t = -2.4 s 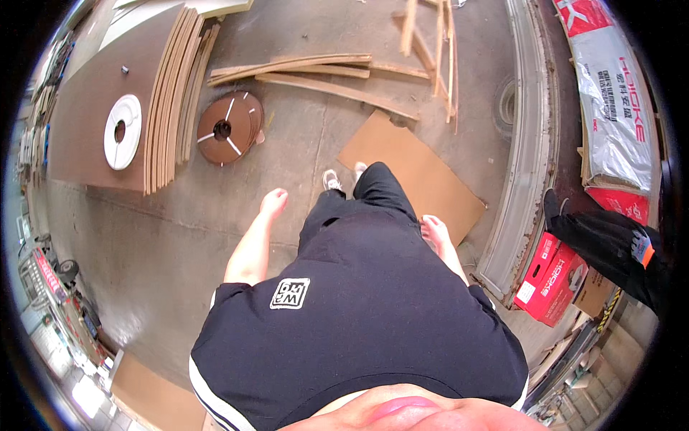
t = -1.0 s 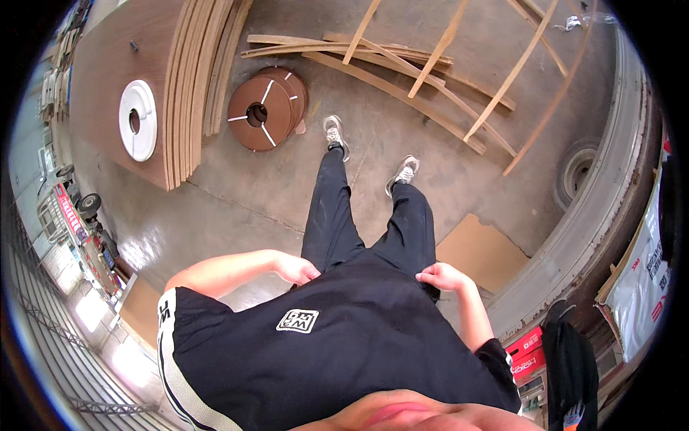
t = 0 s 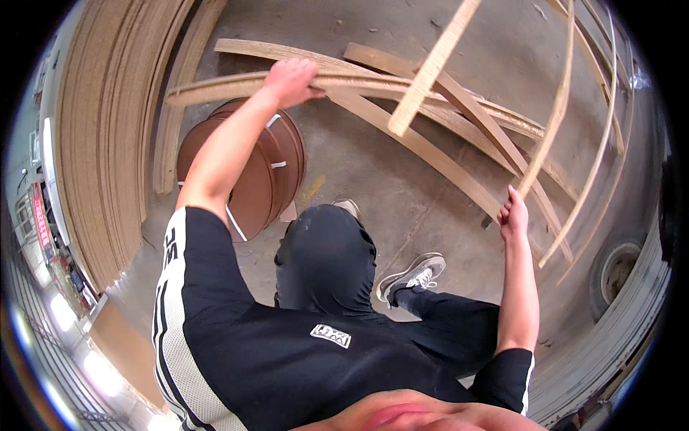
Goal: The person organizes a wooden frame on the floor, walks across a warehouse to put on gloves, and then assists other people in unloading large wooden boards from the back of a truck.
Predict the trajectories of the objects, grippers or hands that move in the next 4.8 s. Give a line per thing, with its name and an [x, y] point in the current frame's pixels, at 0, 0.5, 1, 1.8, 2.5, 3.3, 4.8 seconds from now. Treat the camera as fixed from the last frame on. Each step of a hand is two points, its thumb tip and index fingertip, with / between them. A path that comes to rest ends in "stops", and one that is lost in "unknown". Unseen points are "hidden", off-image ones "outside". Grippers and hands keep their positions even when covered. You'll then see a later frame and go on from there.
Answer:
wooden slat frame: [554, 75] [562, 84] [566, 94] [559, 112] [574, 93] [559, 92] [554, 156]
narrow particleboard plank: [361, 82] [182, 94] [214, 66] [214, 66] hidden hidden hidden
narrow particleboard plank: [377, 80] [377, 80] [380, 92] [285, 78] hidden hidden hidden
flat brown wooden plank: [458, 97] [458, 97] [458, 97] [458, 97] [497, 132] [265, 26] hidden
brown plank with white face: [425, 149] [425, 149] [425, 149] [425, 149] [425, 149] [425, 149] [467, 190]
left hand: [319, 93]/[310, 75] [181, 111]/[169, 96] [340, 82]/[348, 70] [247, 114]/[243, 95] [406, 101]/[410, 78] [157, 144]/[144, 127] [431, 172]/[444, 159]
right hand: [511, 188]/[511, 197] [543, 211]/[542, 222] [550, 213]/[547, 223] [552, 220]/[549, 228] [546, 219]/[546, 231] [539, 213]/[540, 223] [540, 214]/[538, 226]

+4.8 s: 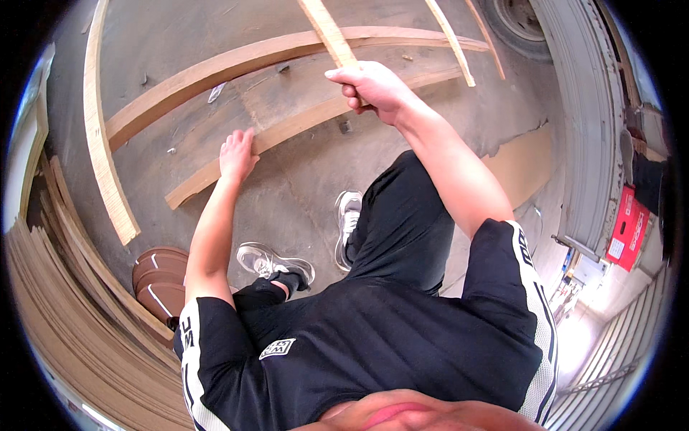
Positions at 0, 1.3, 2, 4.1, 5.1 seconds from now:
wooden slat frame: [307, 11] outside [249, 11] outside outside
thick wooden crossbar: [291, 45] [291, 45] [330, 113] [340, 116] [335, 121]
brown plank with white face: [307, 120] [324, 111] hidden hidden hidden
left hand: [256, 154]/[250, 134] [325, 214]/[334, 199] [224, 176]/[224, 154] [228, 181]/[221, 169] [227, 181]/[220, 169]
right hand: [331, 76]/[346, 86] [343, 123]/[351, 131] [322, 172]/[332, 166] [376, 102]/[375, 102] [376, 101]/[375, 101]

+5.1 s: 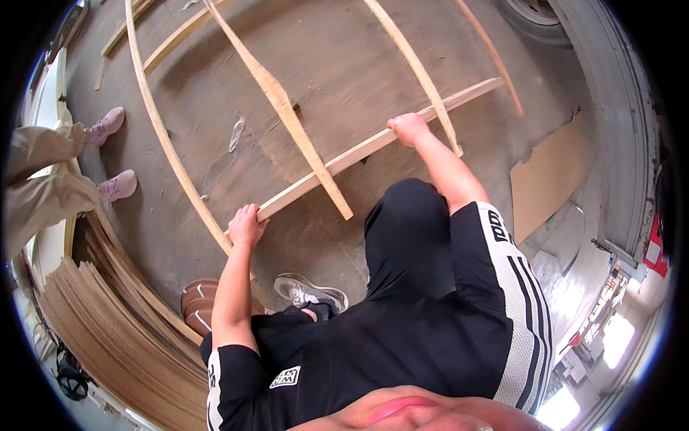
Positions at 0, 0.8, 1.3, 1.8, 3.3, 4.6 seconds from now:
wooden slat frame: [248, 59] [248, 59] [248, 59] [248, 59] [241, 24] [235, 20]
left hand: [266, 221]/[258, 211] [268, 219]/[258, 209] [270, 217]/[260, 206] [268, 217]/[258, 206] [276, 212]/[267, 200] [268, 221]/[260, 211]
right hand: [397, 128]/[396, 128] [357, 134]/[353, 104] [302, 217]/[296, 199] [284, 222]/[279, 204] [432, 112]/[441, 109] [473, 114]/[477, 116]

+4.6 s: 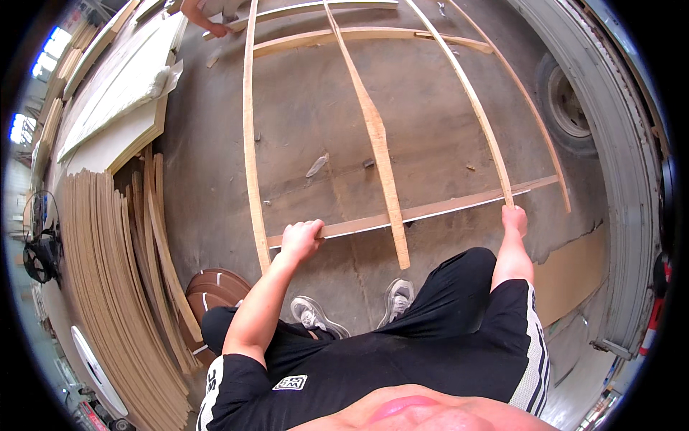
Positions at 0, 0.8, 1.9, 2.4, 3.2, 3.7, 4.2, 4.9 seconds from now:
wooden slat frame: [355, 75] [351, 74] [360, 114] [408, 61] stops
thick wooden crossbar: [415, 212] [409, 212] [414, 215] [411, 216] [407, 218] [407, 219] [407, 219] [435, 216]
left hand: [323, 240]/[320, 229] [318, 238]/[315, 227] [323, 244]/[324, 230] [320, 241]/[323, 229] [323, 244]/[325, 230] [325, 243]/[326, 232] [324, 241]/[326, 232] [302, 299]/[298, 287]
right hand: [507, 208]/[510, 211] [504, 208]/[508, 210] [489, 214]/[495, 217] [456, 209]/[454, 187] [444, 212]/[444, 211] [443, 218]/[444, 211] [442, 218]/[443, 211] [439, 336]/[467, 289]

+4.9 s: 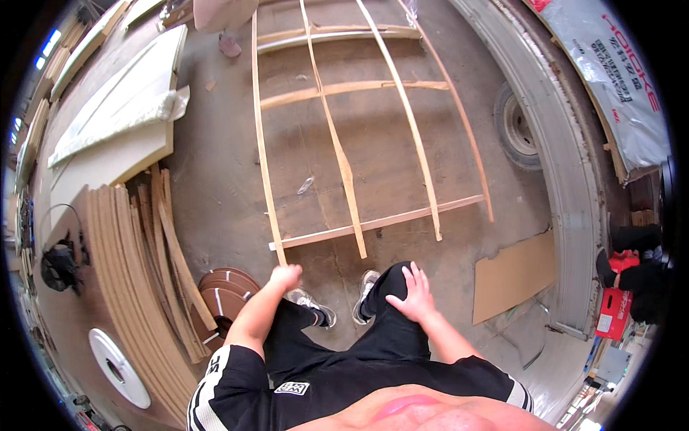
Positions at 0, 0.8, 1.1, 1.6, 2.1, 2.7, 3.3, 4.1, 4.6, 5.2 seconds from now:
left hand: [299, 283]/[296, 275] [297, 381]/[300, 370] [330, 386]/[329, 372] outside [476, 430]/[474, 425] outside outside outside outside outside
right hand: [392, 298]/[407, 269] outside/[381, 424] outside outside outside outside outside outside outside outside

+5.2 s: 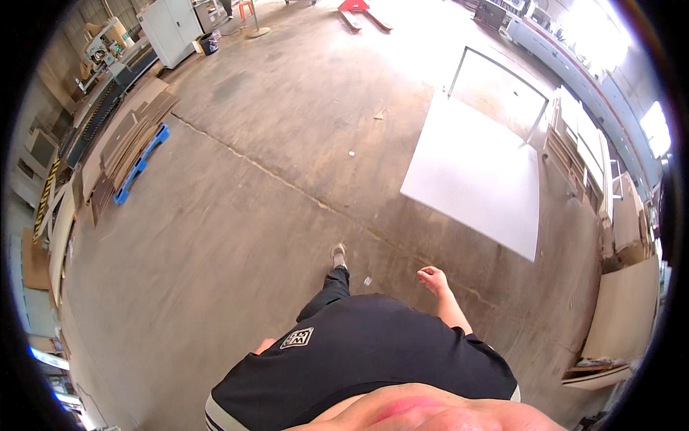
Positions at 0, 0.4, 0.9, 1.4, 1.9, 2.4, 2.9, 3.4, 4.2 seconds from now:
left hand: [285, 330]/[283, 334] [334, 156]/[333, 159] [357, 117]/[354, 121] [384, 61]/[383, 63] [417, 33]/[416, 35] [424, 30]/[421, 31] [454, 13]/[454, 14] [448, 21]/[447, 22] [472, 13]/[472, 14]
right hand: [419, 272]/[420, 273] [423, 203]/[420, 206] [439, 125]/[439, 129] [443, 65]/[443, 69] [457, 50]/[457, 52] [470, 34]/[470, 38] [477, 29]/[476, 34] [488, 29]/[487, 30] [499, 24]/[499, 25]

